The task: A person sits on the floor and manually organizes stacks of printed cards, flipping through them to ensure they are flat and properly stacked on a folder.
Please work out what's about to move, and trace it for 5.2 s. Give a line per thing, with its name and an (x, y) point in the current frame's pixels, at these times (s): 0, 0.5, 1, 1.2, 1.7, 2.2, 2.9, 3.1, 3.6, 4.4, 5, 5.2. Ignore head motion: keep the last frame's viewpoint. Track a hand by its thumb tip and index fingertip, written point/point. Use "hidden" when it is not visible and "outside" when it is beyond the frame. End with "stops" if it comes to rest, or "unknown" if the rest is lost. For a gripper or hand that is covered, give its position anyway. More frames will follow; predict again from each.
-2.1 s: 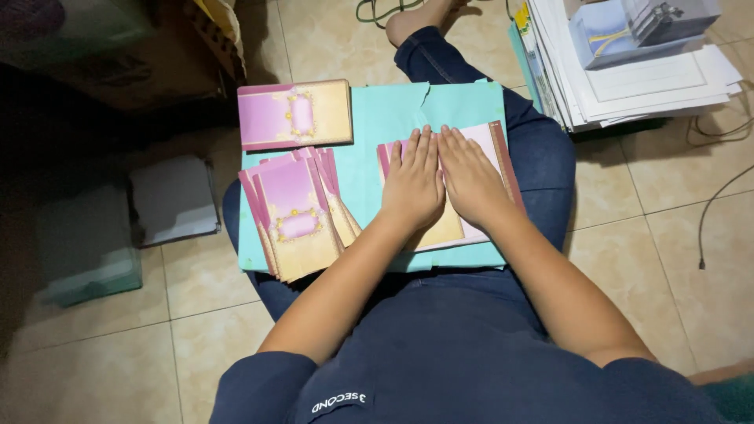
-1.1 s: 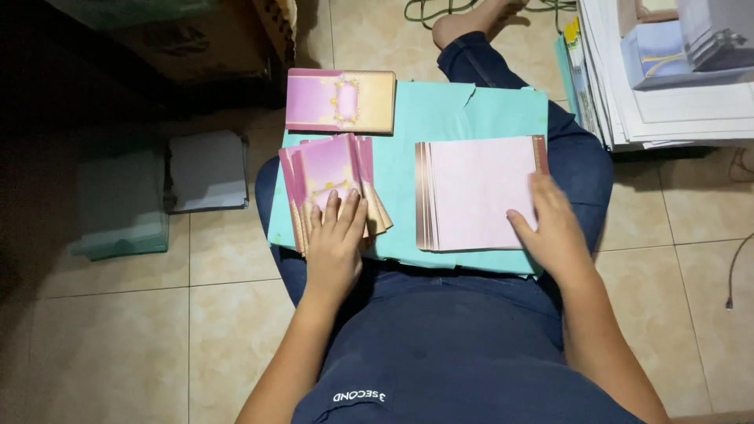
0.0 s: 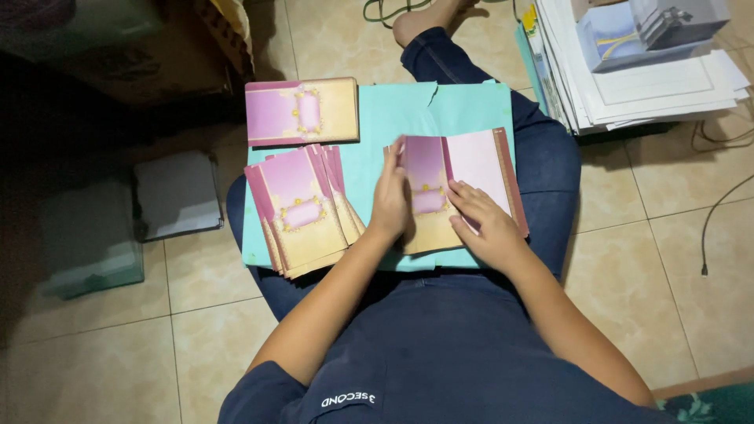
pink and gold printed card: (429, 194) (423, 194) (422, 196) (420, 196) (423, 197) (423, 196) (423, 198) (419, 196) (415, 237) (300, 215) stops
pink and gold printed card: (476, 163) (476, 163) (476, 163) (476, 163) (476, 163) (476, 163) (476, 163) (476, 163) (476, 163) (476, 163) (423, 205) (421, 200)
left hand: (404, 171)/(404, 139) (428, 188)/(430, 149) (438, 177)/(427, 143) (435, 175)/(430, 140) (435, 174)/(434, 140) (435, 176)/(427, 141) (435, 177)/(425, 142) (434, 164)/(419, 132) (436, 298)/(451, 236) (414, 227)/(418, 195) (395, 179)/(393, 150) (443, 182)/(440, 151)
right hand: (453, 217)/(446, 191) (453, 194)/(439, 163) (454, 197)/(446, 165) (445, 175)/(440, 143) (448, 176)/(442, 144) (446, 170)/(439, 138) (448, 165)/(437, 134) (458, 214)/(449, 183) (456, 182)/(449, 151) (478, 201)/(518, 176) (456, 220)/(446, 199) (462, 220)/(447, 200)

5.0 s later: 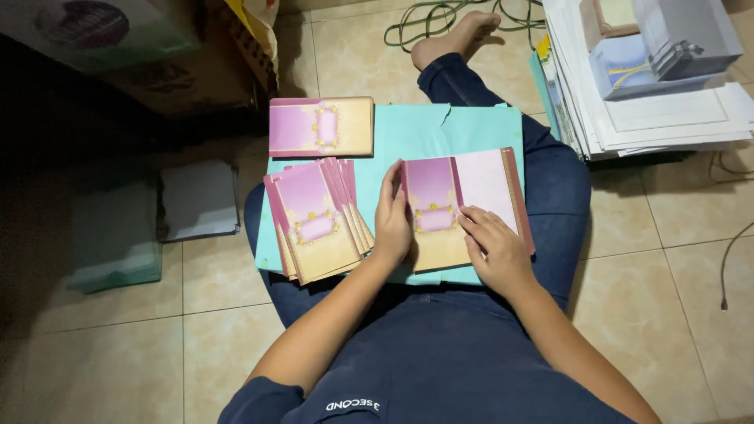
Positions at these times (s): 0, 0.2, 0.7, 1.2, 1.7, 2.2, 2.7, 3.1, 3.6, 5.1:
pink and gold printed card: (434, 214) (434, 212) (438, 212) (432, 209) (439, 209) (439, 209) (439, 210) (437, 210) (440, 214) (322, 221)
left hand: (408, 192)/(408, 165) (455, 197)/(453, 167) (451, 200)/(447, 165) (455, 193)/(448, 156) (450, 192)/(442, 154) (449, 192)/(441, 153) (451, 191)/(448, 153) (449, 188)/(440, 154) (453, 211)/(445, 174) (376, 273)/(370, 242)
right hand: (467, 234)/(458, 214) (473, 235)/(459, 215) (476, 225)/(465, 193) (465, 206)/(458, 173) (463, 190)/(452, 160) (464, 187)/(452, 157) (466, 203)/(458, 173) (475, 238)/(461, 209) (476, 235)/(465, 203) (493, 223)/(535, 199)

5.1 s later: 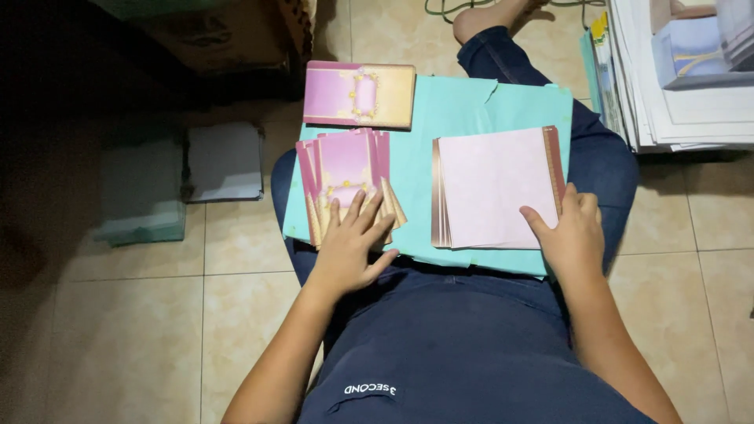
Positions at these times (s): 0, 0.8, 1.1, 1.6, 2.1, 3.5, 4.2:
pink and gold printed card: (498, 188) (500, 186) (470, 188) (462, 191) (460, 190) (463, 182) (459, 189)
left hand: (396, 248)/(393, 216) (498, 206)/(501, 173) (447, 169)/(469, 160) (483, 178)/(490, 142) (483, 172)/(481, 135) (479, 174)/(480, 138) (485, 209)/(486, 170)
right hand: (522, 208)/(569, 187) (534, 216)/(536, 194) (483, 247)/(485, 191) (488, 217)/(490, 179) (498, 219)/(494, 182) (498, 199)/(495, 166) (498, 219)/(495, 185)

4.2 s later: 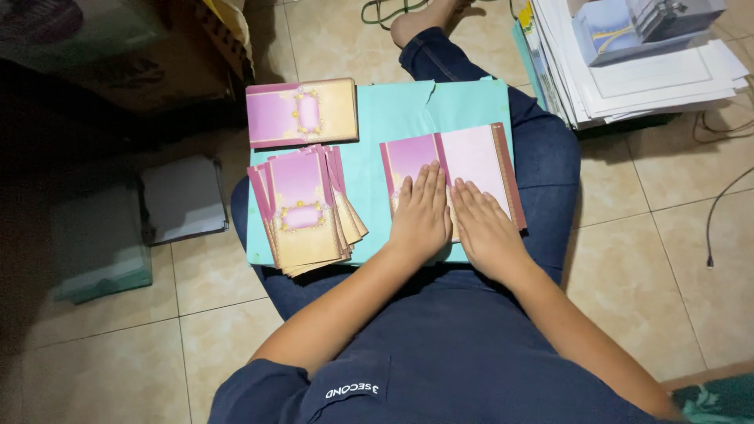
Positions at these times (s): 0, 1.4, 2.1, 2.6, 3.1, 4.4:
pink and gold printed card: (421, 192) (307, 209) (301, 206) stops
pink and gold printed card: (471, 158) (471, 158) (461, 185) (425, 185) (422, 189) (425, 191)
left hand: (446, 209)/(442, 171) (380, 244)/(368, 206) (460, 208)/(457, 170) (407, 166)/(407, 140) (442, 176)/(444, 140) (440, 166)/(438, 134)
right hand: (459, 217)/(451, 184) (472, 172)/(470, 147) (514, 191)/(491, 173) (451, 202)/(448, 172) (455, 187)/(449, 155) (456, 186)/(450, 154)

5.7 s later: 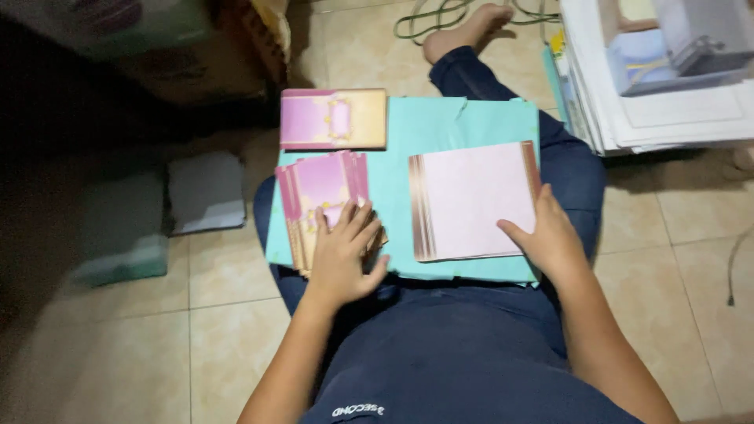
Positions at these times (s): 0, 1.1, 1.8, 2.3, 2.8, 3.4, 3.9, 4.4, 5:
pink and gold printed card: (477, 201) (443, 203) (444, 204) (447, 202) (443, 201) (445, 203) stops
left hand: (389, 253)/(383, 218) (456, 179)/(452, 147) (458, 184)/(458, 154) (461, 180)/(466, 150) (459, 177)/(458, 146) (462, 177)/(458, 146) (463, 176)/(458, 146) (465, 181)/(459, 148) (470, 188)/(470, 155)
right hand: (503, 222)/(548, 188) (481, 221)/(470, 203) (487, 221)/(474, 187) (485, 221)/(477, 188) (487, 230)/(471, 195) (486, 214)/(473, 182) (489, 228)/(478, 194) stops

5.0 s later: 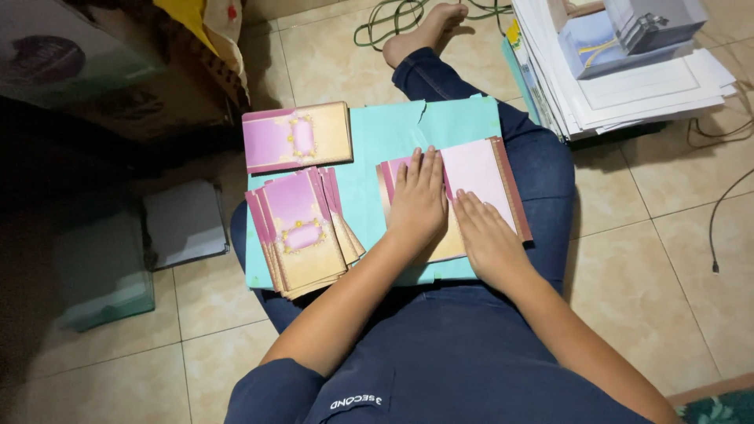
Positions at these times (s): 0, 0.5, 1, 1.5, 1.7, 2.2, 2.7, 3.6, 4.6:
pink and gold printed card: (424, 208) (412, 238) (288, 235) (289, 228) stops
pink and gold printed card: (472, 171) (472, 171) (472, 171) (452, 199) (444, 198) (426, 203) stops
left hand: (443, 190)/(439, 157) (417, 280)/(442, 256) (372, 259)/(367, 222) (453, 215)/(446, 177) (451, 210)/(443, 176) (438, 187)/(440, 153) (437, 182)/(432, 148) (445, 189)/(443, 157) (447, 222)/(452, 188)
right hand: (465, 227)/(452, 198) (466, 210)/(458, 196) (488, 209)/(519, 190) (499, 208)/(503, 180) (475, 204)/(451, 187) (459, 213)/(443, 192) (462, 225)/(449, 196) (457, 216)/(449, 186) (455, 184)/(441, 163)

